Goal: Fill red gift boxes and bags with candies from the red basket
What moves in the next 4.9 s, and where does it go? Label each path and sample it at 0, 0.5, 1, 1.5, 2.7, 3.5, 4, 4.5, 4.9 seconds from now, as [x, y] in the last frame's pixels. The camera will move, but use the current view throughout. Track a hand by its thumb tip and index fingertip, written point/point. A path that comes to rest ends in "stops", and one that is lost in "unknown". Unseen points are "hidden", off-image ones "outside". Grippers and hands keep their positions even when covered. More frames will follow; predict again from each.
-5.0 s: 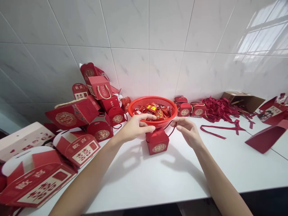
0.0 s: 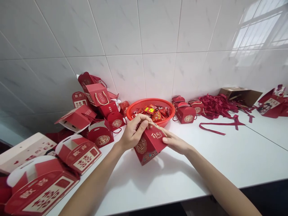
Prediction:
red gift box with tan rope handles: [149, 143] [141, 146] [135, 147] [146, 149] [152, 143] stops
left hand: [148, 122]/[150, 125] [146, 132]/[148, 135] [134, 135]/[132, 141] [140, 157]/[146, 132] [138, 117]/[139, 117] [143, 115]/[145, 116] [144, 107]/[143, 107] [142, 110]/[139, 109] [145, 111]/[144, 108]
right hand: [162, 140]/[151, 128] [155, 145]/[152, 136] [143, 154]/[137, 145] [152, 136]/[158, 147] [169, 126]/[167, 124] [167, 128]/[166, 130] [166, 129]/[166, 131] [165, 129]/[165, 132] [167, 126]/[166, 127]

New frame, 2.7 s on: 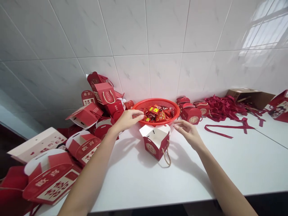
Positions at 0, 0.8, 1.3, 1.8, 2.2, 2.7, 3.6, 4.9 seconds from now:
small dark red candy packet: hidden hidden hidden [148, 110] [152, 109] [182, 122] [177, 128] [178, 128]
left hand: [143, 116]/[144, 115] [147, 114]/[150, 115] [149, 107]/[148, 106] [147, 109]/[144, 108] [150, 110]/[149, 107] [163, 118]/[165, 115] [156, 124]/[158, 125] [163, 119]/[159, 120]
right hand: [174, 126]/[172, 124] [172, 128]/[171, 130] [171, 128]/[170, 131] [170, 129]/[169, 132] [172, 126]/[170, 127] [183, 122]/[183, 124] [178, 126]/[176, 126] [178, 124]/[177, 127]

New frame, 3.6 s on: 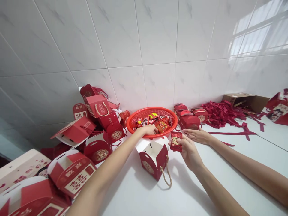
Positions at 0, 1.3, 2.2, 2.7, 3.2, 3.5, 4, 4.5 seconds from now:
flat red snack packet: hidden hidden hidden hidden [162, 127] [161, 124] [156, 117] [153, 118]
left hand: [154, 136]/[156, 137] [161, 130]/[157, 131] [156, 125]/[155, 123] [155, 125]/[159, 126] [160, 135]/[158, 130] [161, 130]/[160, 125] [157, 121]/[156, 116] [154, 121]/[153, 116]

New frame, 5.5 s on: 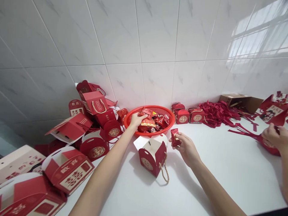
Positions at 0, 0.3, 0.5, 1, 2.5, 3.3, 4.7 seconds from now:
red gift box with tan rope handles: [152, 155] [152, 155] [152, 155] [152, 155] [152, 155] [151, 162] [152, 163]
small dark red candy packet: [176, 137] [174, 137] [173, 137] [177, 134] [178, 134] [149, 150] hidden
red and yellow snack packet: [148, 125] [148, 125] [147, 126] [161, 124] [172, 133] [144, 145] [153, 159]
left hand: [149, 115]/[146, 115] [143, 114]/[138, 111] [147, 127]/[146, 123] [153, 124]/[158, 125] [156, 126]/[156, 122] [137, 166]/[138, 154] [148, 163]/[152, 148]
right hand: [175, 134]/[173, 136] [173, 135]/[172, 137] [173, 135]/[171, 136] [176, 132]/[172, 131] [178, 132]/[175, 132] [149, 146]/[150, 149] [162, 151]/[161, 136]

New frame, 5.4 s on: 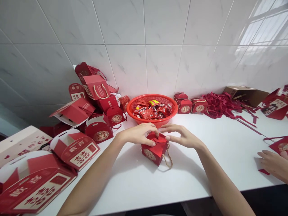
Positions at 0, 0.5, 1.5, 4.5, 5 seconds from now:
red gift box with tan rope handles: [155, 148] [152, 145] [166, 140] hidden [190, 112]
left hand: [156, 145]/[157, 139] [155, 141]/[150, 134] [166, 127]/[166, 114] unknown
right hand: [164, 137]/[160, 134] [160, 135]/[159, 133] [167, 129]/[169, 128] unknown

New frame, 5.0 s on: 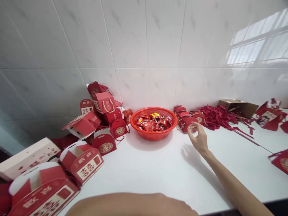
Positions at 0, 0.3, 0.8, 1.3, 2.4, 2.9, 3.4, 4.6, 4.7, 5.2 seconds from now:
red gift box with cream label: [83, 125] [83, 125] [85, 124] [117, 122] [167, 155] [165, 156] [161, 158] [157, 152] stops
right hand: [188, 129]/[190, 122] [181, 138]/[179, 133] [182, 138]/[180, 136] [179, 137]/[177, 136] [168, 148]/[168, 140] [173, 144]/[171, 138] [172, 150]/[172, 149] [169, 152]/[166, 136] [171, 146]/[168, 134] [174, 140]/[172, 137]

